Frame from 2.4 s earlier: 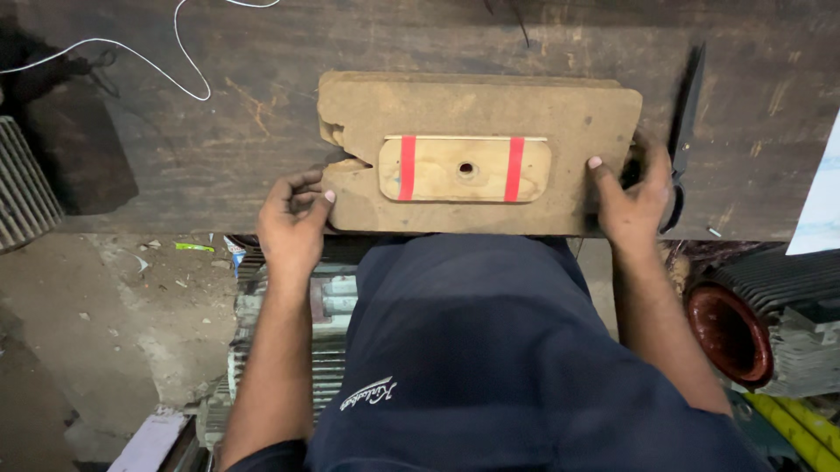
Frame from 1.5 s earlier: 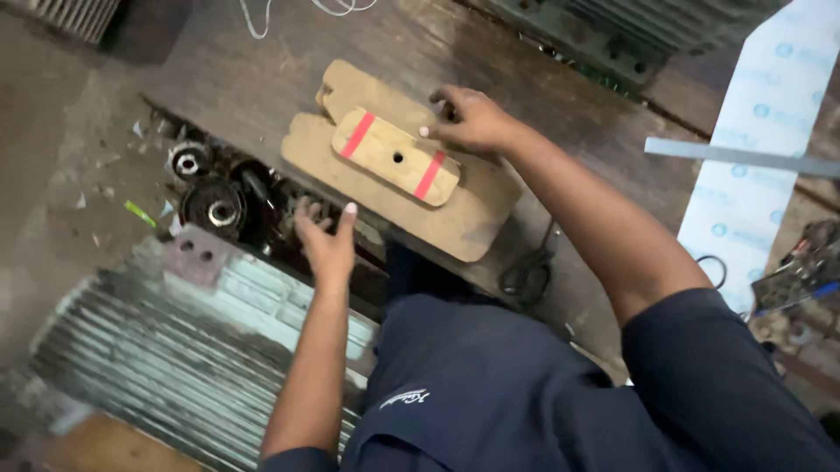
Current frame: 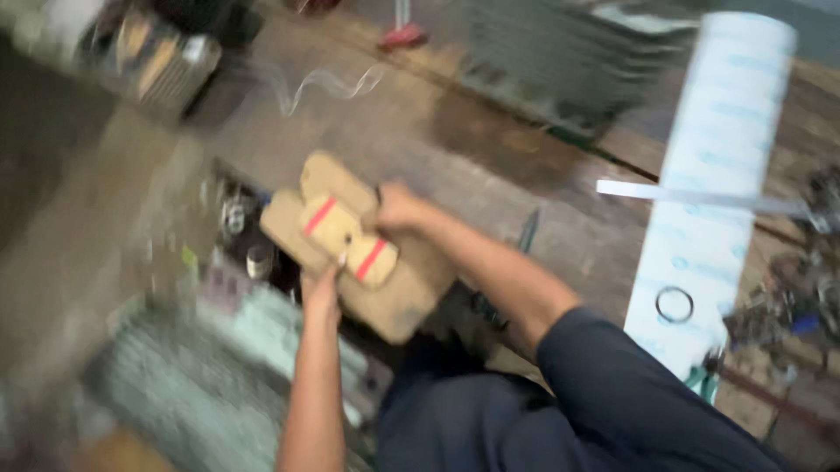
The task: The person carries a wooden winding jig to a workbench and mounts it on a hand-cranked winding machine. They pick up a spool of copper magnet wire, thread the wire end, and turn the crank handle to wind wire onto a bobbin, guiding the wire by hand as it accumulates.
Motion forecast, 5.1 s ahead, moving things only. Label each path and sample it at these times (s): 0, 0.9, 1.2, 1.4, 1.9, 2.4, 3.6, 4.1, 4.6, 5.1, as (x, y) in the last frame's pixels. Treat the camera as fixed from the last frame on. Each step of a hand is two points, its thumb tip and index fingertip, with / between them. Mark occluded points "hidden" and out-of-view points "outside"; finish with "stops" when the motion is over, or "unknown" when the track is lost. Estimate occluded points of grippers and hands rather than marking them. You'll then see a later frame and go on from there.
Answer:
layered wooden winding jig with red tape: (354, 246) (699, 430) outside outside outside outside outside outside outside outside
left hand: (346, 256)/(324, 240) (585, 396)/(652, 338) outside/(678, 433) outside outside outside outside outside outside outside
right hand: (359, 229)/(375, 201) (614, 469)/outside outside outside outside outside outside outside outside outside

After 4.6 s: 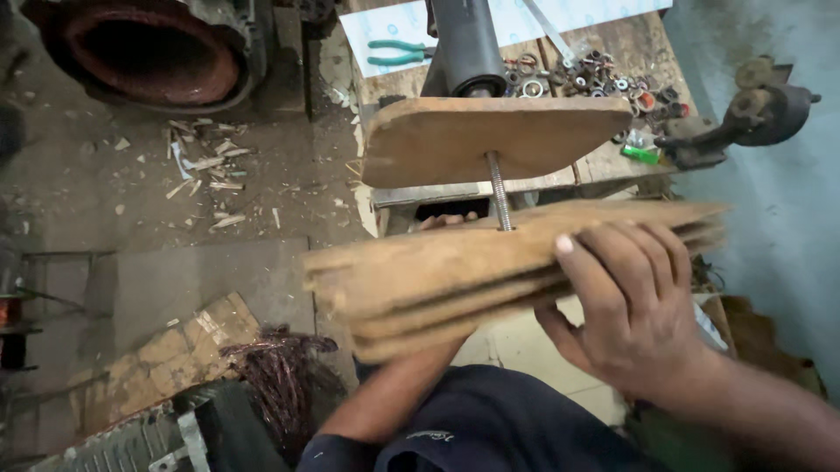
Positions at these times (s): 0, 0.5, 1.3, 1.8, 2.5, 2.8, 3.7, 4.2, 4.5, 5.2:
layered wooden winding jig with red tape: (505, 273) (487, 193) (449, 126) (478, 134) (475, 142) (471, 134) (439, 99) (463, 112) (541, 106) (563, 158)
left hand: (463, 248)/(443, 218) (484, 251)/(445, 227) (455, 209)/(377, 158) (443, 216)/(379, 144) (443, 220)/(380, 158) (442, 216)/(380, 159) (437, 198)/(448, 185) (437, 206)/(458, 188) (477, 215)/(495, 197) (525, 222)/(547, 202)
right hand: (542, 288)/(569, 243) (537, 254)/(553, 148) (515, 188)/(583, 74) (495, 207)/(569, 131) (487, 216)/(556, 139) (489, 209)/(556, 132) (478, 191)/(554, 110) (459, 272)/(471, 250) (421, 282)/(416, 252) (403, 209)/(424, 172)

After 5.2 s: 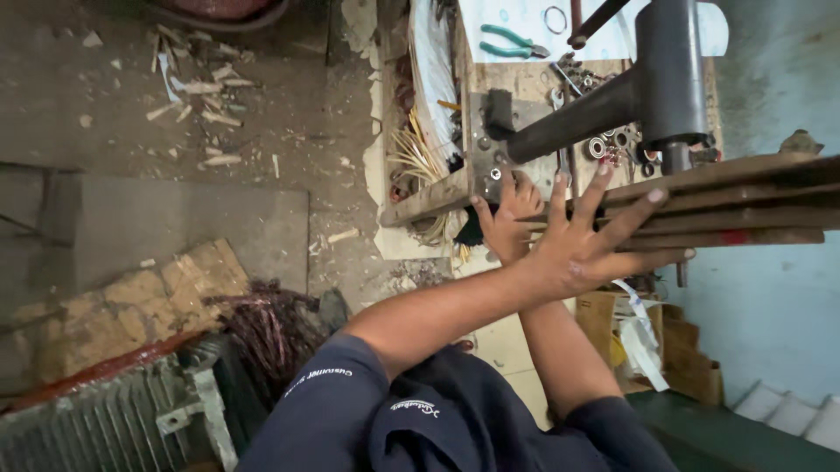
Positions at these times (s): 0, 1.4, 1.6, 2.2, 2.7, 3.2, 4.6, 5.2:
layered wooden winding jig with red tape: (709, 210) (628, 141) (633, 142) (638, 151) (671, 158) (697, 181) (590, 153) (593, 151)
metal washer: hidden (640, 273) (643, 264) (639, 250) (615, 247) hidden hidden hidden
shiny hex nut: (496, 173) (496, 173) (496, 173) (496, 173) (496, 173) hidden (715, 300) (701, 286)
left hand: (642, 251)/(687, 245) (588, 239)/(642, 227) (587, 238)/(643, 227) (596, 237)/(649, 229) (614, 240)/(658, 236) (615, 234)/(669, 242) (592, 246)/(630, 233) (592, 246)/(633, 231)
right hand: (474, 199)/(505, 168) (647, 275)/(662, 278) (648, 272)/(656, 273) (634, 256)/(652, 261) (587, 249)/(602, 247) (481, 191)/(490, 166) (621, 292)/(638, 282) (601, 288)/(635, 265)

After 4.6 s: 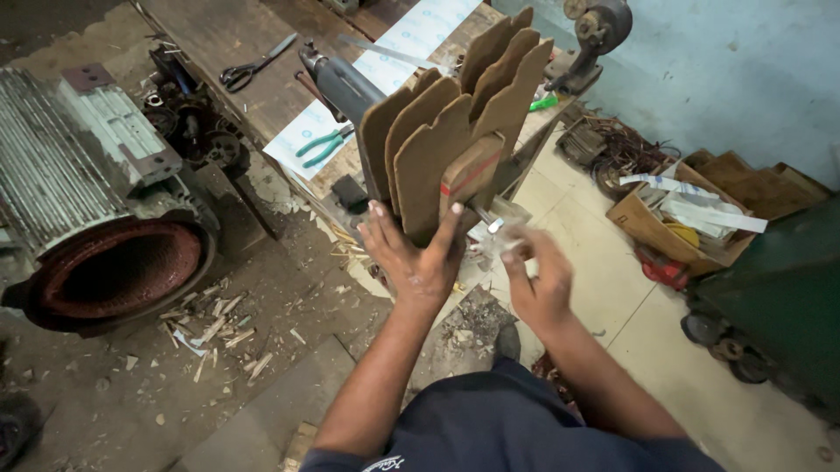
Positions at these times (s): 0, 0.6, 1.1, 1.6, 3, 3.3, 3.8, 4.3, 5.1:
layered wooden winding jig with red tape: (453, 144) (453, 142) (447, 142) (448, 134) (492, 110) (491, 111) (422, 155) (390, 225) (592, 274)
shiny hex nut: (495, 224) (486, 220) (474, 211) (471, 206) hidden (470, 199) (464, 206) (464, 206) hidden
left hand: (459, 231)/(455, 207) (458, 232)/(451, 207) (455, 235)/(450, 208) (456, 234)/(449, 205) (452, 215)/(462, 197) (447, 218)/(464, 197) (424, 253)/(389, 232) (256, 195)/(207, 169) (332, 82)/(359, 112)
right hand: (495, 248)/(503, 229) (492, 253)/(493, 218) (486, 252)/(486, 230) (467, 222)/(478, 198) (477, 204)/(491, 193) (491, 181)/(485, 198) (492, 245)/(501, 223) (458, 254)/(466, 226) (444, 218)/(458, 196)

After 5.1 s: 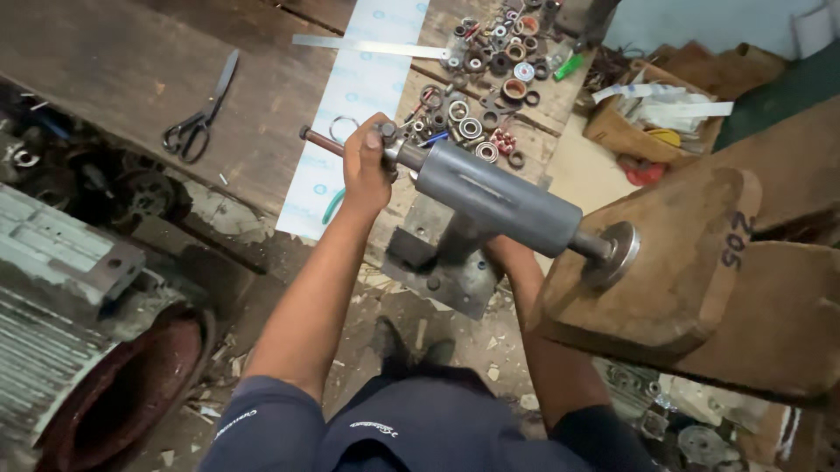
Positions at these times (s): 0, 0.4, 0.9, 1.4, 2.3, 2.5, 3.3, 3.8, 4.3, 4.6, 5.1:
layered wooden winding jig with red tape: (748, 282) (717, 256) (658, 230) (741, 287) stops
steel wrench: hidden hidden (628, 359) (618, 328) (615, 326) (629, 345) (777, 436) (817, 301) outside (737, 201) (696, 179)
winding machine crank handle: (344, 148) (334, 142) (325, 136) (331, 134) (332, 136) (332, 135) (325, 138) (312, 148) (298, 153) stops
left hand: (367, 133)/(390, 149) (338, 123)/(368, 129) (318, 101)/(348, 102) (323, 87)/(351, 92) (328, 88)/(354, 95) (331, 89)/(356, 94) (325, 108)/(346, 101) (294, 147)/(327, 138) (272, 150)/(310, 148) (281, 154)/(317, 151) (282, 153)/(321, 155)
right hand: (481, 217)/(491, 189) (488, 226)/(492, 204) (593, 393)/(618, 366) (554, 363)/(557, 348) (550, 345)/(548, 326) (551, 361)/(557, 341) (634, 461)/(681, 427) outside (763, 117)/(703, 127) (700, 138)/(650, 158) (651, 162)/(618, 168)

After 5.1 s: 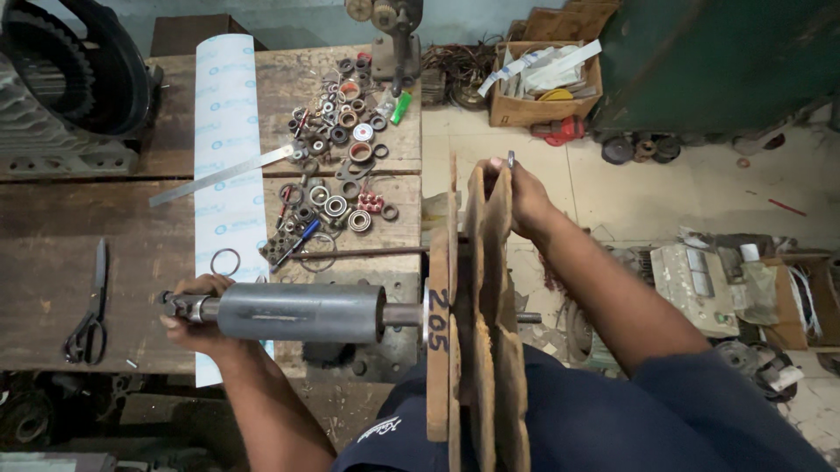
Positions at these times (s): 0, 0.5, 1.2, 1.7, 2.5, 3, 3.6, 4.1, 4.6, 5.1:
steel wrench: (511, 177) (511, 175) (653, 224) (441, 235) hidden hidden (378, 315) hidden hidden hidden
winding machine crank handle: (188, 305) (191, 299) (199, 292) (196, 297) (202, 304) (233, 295) hidden hidden hidden hidden
left hand: (164, 317)/(210, 295) (165, 306)/(211, 291) (187, 289)/(230, 267) (181, 290)/(225, 270) (190, 264)/(236, 262) (278, 333)/(273, 325) (537, 470)/outside outside outside outside
right hand: (500, 158)/(477, 175) (512, 150)/(487, 175) (714, 192)/(707, 188) (534, 236)/(534, 230) (408, 254)/(407, 239) (493, 392)/(500, 383) outside outside outside outside

